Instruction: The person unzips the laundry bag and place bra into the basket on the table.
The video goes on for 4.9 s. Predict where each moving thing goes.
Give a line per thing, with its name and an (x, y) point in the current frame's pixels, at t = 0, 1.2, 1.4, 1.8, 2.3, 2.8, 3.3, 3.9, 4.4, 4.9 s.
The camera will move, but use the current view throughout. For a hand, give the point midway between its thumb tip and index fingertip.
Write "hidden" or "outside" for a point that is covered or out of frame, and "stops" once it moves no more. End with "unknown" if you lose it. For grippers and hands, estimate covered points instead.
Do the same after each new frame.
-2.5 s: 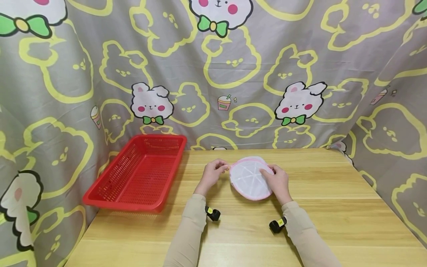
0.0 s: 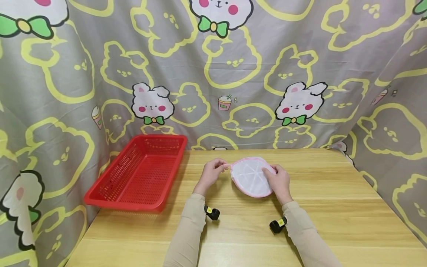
left hand: (228, 166) (229, 167) (229, 166) (229, 165) (226, 168) (226, 171) (226, 172) (224, 169) (223, 163) (224, 157)
right hand: (267, 168) (269, 169) (269, 168) (269, 167) (268, 167) (266, 167) (269, 166) (276, 161) (282, 159) (286, 162)

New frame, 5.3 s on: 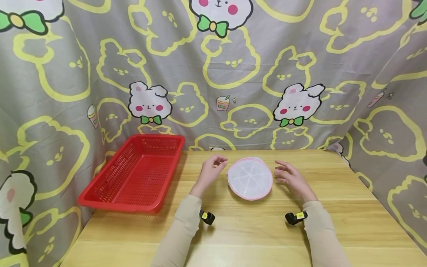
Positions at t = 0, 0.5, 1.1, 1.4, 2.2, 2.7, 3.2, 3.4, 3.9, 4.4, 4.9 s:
left hand: (227, 162) (239, 177) (249, 194) (249, 194) (247, 195) (247, 193) (247, 193) (247, 194) (245, 195) (244, 193) (244, 189)
right hand: (278, 166) (272, 168) (269, 169) (269, 171) stops

